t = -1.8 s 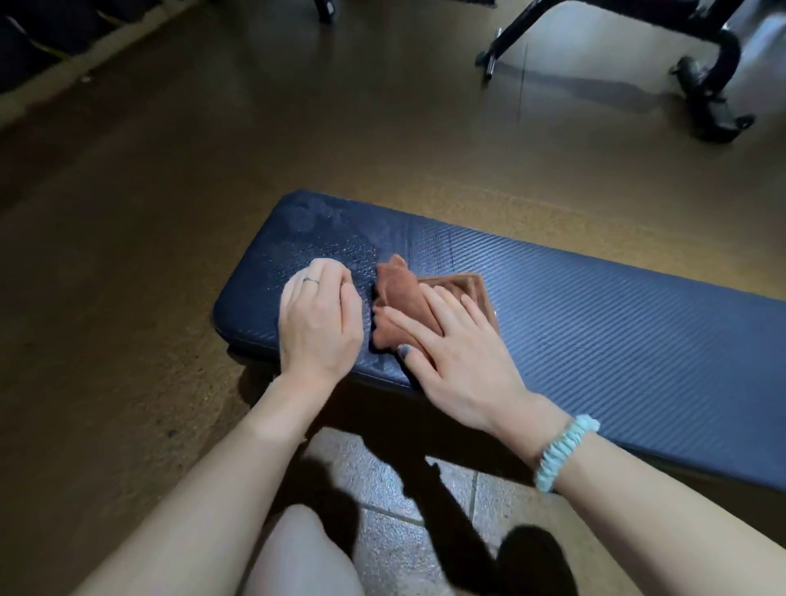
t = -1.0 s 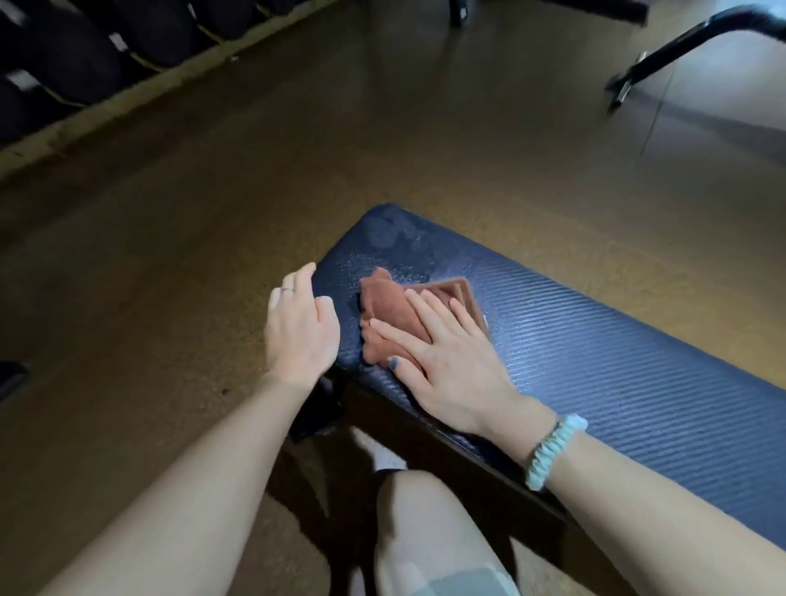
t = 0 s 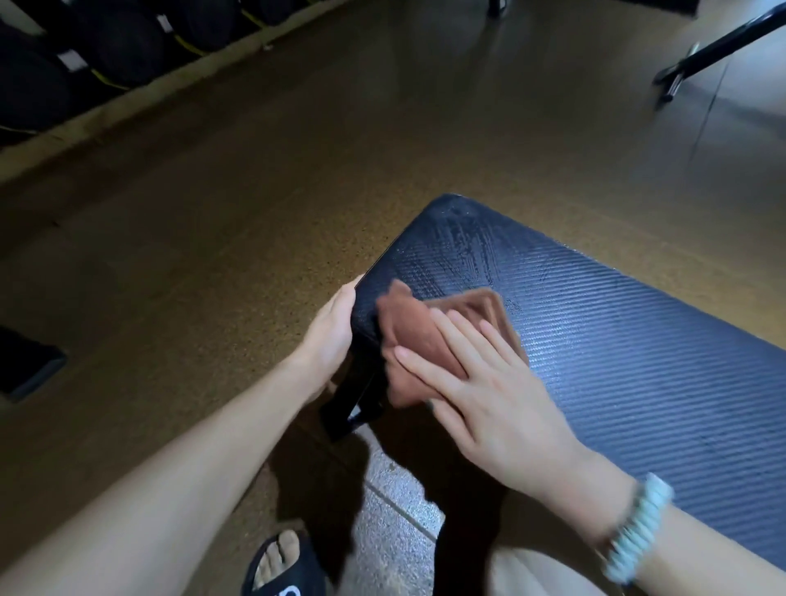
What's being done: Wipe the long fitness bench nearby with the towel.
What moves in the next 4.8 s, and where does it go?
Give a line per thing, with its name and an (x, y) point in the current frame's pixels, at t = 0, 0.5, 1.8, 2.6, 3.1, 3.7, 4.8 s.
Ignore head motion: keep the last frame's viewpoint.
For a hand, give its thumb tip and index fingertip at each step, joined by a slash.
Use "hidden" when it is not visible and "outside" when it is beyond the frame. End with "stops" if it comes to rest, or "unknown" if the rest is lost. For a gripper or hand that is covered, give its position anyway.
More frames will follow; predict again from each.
brown towel: (442, 338) (410, 315) (405, 283) (368, 263) (399, 250) (483, 192) (443, 282)
left hand: (352, 284)/(379, 280) (328, 273)/(379, 287) (413, 388)/(341, 306) (444, 371)/(357, 318) (439, 372)/(362, 323) (438, 365)/(366, 324) (435, 367)/(364, 330)
right hand: (432, 396)/(406, 347) (401, 369)/(376, 327) (391, 333)/(368, 296) (355, 289)/(342, 284) (389, 292)/(370, 274) (476, 209)/(466, 197) (430, 326)/(414, 293)

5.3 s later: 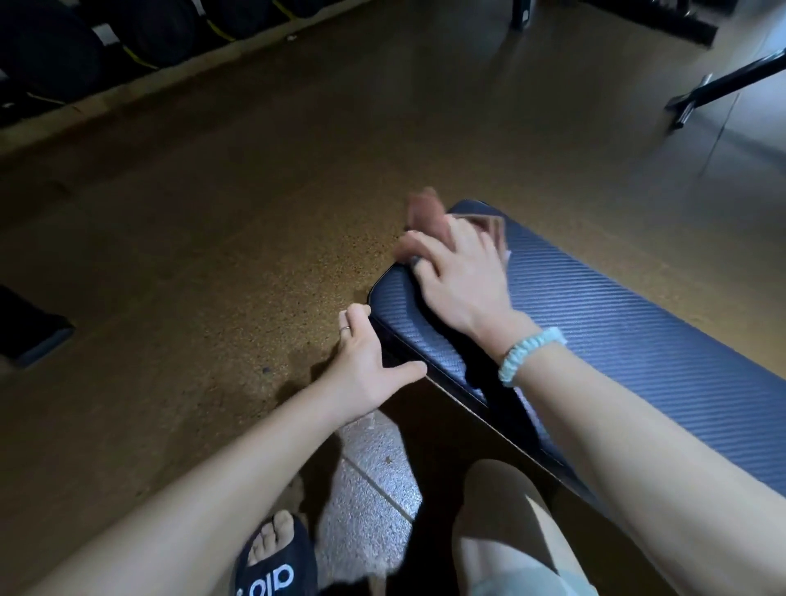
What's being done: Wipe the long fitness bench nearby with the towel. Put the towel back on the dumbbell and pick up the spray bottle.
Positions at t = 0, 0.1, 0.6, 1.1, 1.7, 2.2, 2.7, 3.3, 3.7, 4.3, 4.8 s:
brown towel: (447, 230) (395, 259) (430, 334) (441, 332) (514, 210) (414, 247) hidden hidden hidden hidden hidden
left hand: (436, 371)/(380, 324) (407, 363)/(368, 318) (332, 376)/(367, 317) (397, 386)/(378, 318) (464, 372)/(385, 318) (421, 348)/(355, 294) unknown
right hand: (423, 255)/(406, 243) (383, 294)/(365, 279) (431, 385)/(399, 357) (450, 382)/(412, 351) (510, 237)/(491, 216) (411, 274)/(401, 277) unknown

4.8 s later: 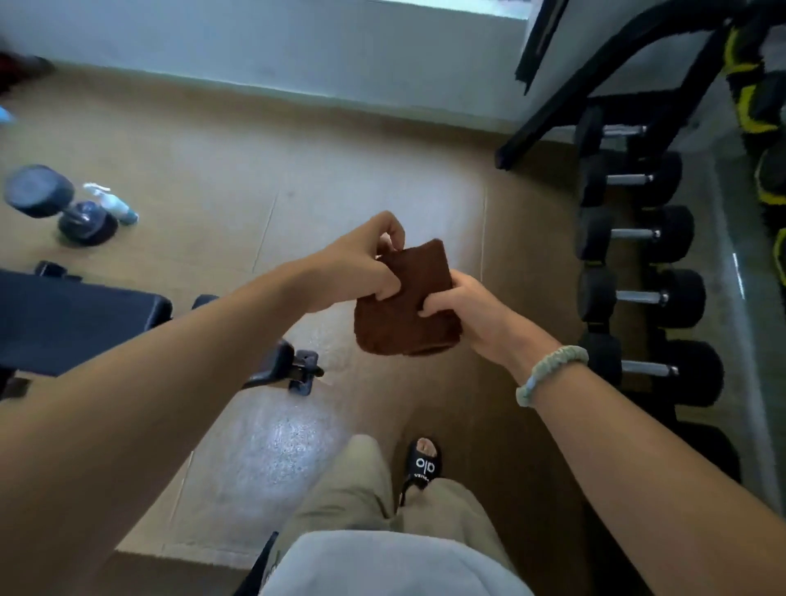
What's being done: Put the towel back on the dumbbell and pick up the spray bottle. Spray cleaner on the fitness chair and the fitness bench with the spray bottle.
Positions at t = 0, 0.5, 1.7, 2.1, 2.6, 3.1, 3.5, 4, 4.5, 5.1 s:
brown towel: (407, 301) (282, 85) outside (25, 172) (32, 189) stops
white spray bottle with teal label: (114, 205) (114, 205) (114, 205) (114, 205) (114, 205) (114, 203) (88, 188) outside outside outside
left hand: (382, 292)/(402, 256) (244, 51)/(240, 35) outside (10, 165)/outside (8, 199)/(9, 203) (91, 187)/(96, 194) (56, 170)/(59, 175) outside outside outside
right hand: (421, 315)/(410, 286) (284, 72)/(280, 76) outside (15, 156)/(7, 151) (42, 161)/(41, 163) (105, 199)/(103, 197) (63, 179)/(70, 179) outside outside outside

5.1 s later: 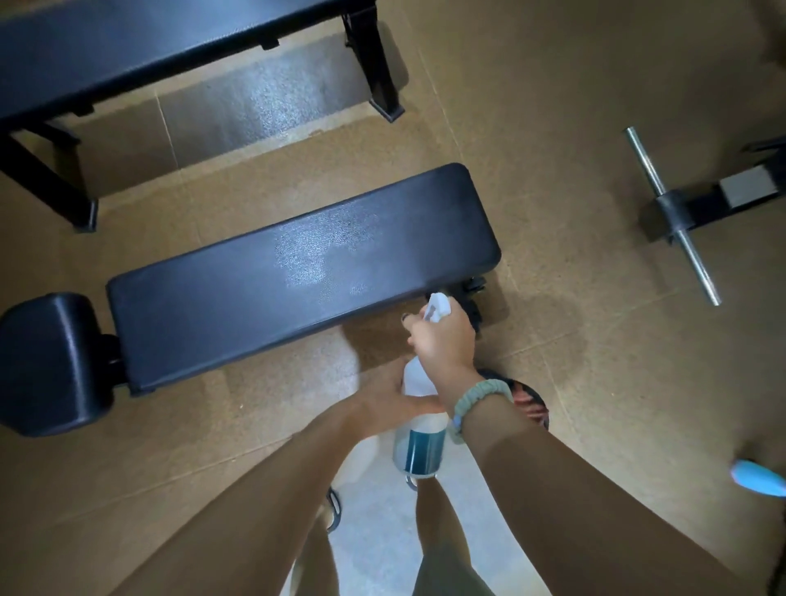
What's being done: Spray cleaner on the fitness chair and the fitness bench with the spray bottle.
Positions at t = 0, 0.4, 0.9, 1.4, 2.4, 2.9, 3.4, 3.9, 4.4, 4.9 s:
white spray bottle with teal label: (424, 393) (380, 425) (201, 488) (55, 563) outside outside outside outside outside outside
left hand: (454, 406)/(438, 377) (415, 415)/(393, 383) (271, 457)/(274, 431) (163, 510)/(172, 480) (110, 536)/(130, 450) outside outside outside outside outside
right hand: (407, 317)/(420, 318) (350, 343)/(367, 346) (215, 402)/(223, 396) (120, 429)/(123, 435) (93, 423)/(91, 436) outside outside outside outside outside

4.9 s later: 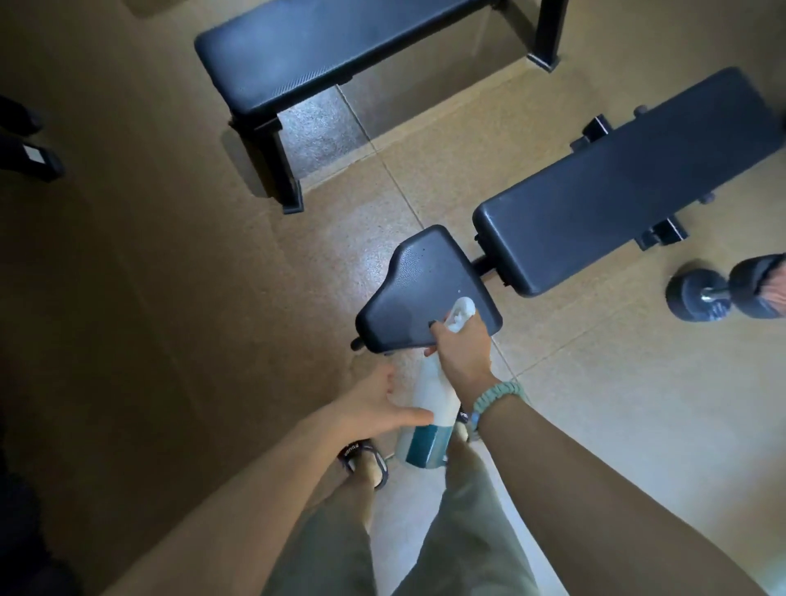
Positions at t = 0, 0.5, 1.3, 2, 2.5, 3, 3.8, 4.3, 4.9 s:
white spray bottle with teal label: (435, 393) (408, 385) (351, 301) (210, 87) (266, 19) outside outside outside outside
left hand: (434, 416)/(406, 369) (434, 408)/(425, 361) (360, 321)/(369, 288) (216, 92)/(222, 73) (276, 6)/(277, 27) outside outside outside outside
right hand: (429, 325)/(439, 327) (428, 326)/(436, 324) (363, 243)/(375, 233) (196, 19)/(208, 12) outside outside outside outside outside

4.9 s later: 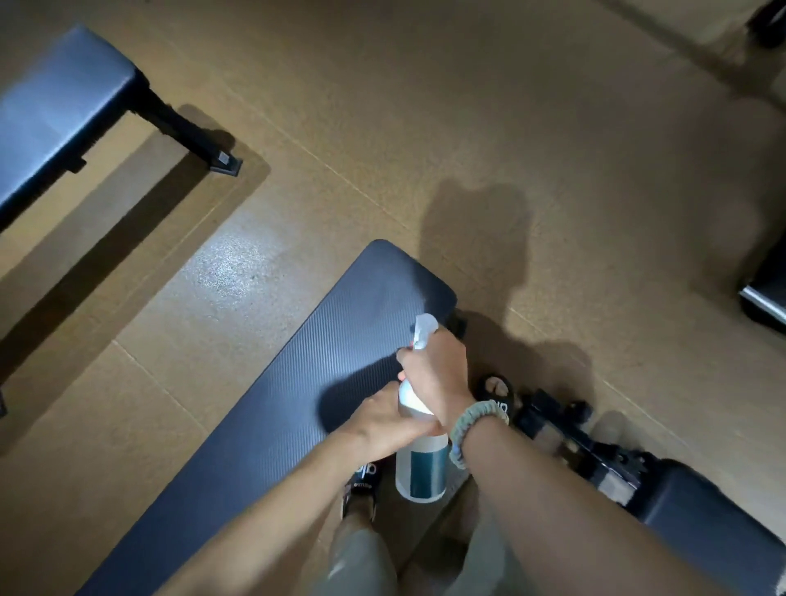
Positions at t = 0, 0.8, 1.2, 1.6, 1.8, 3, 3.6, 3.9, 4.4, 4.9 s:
white spray bottle with teal label: (422, 418) (500, 152) (393, 15) outside outside outside outside outside outside outside
left hand: (448, 424)/(428, 397) (528, 151)/(496, 131) (419, 12)/(383, 10) outside outside outside outside outside outside outside
right hand: (403, 350)/(412, 346) (462, 122)/(465, 100) outside outside outside outside outside outside outside outside

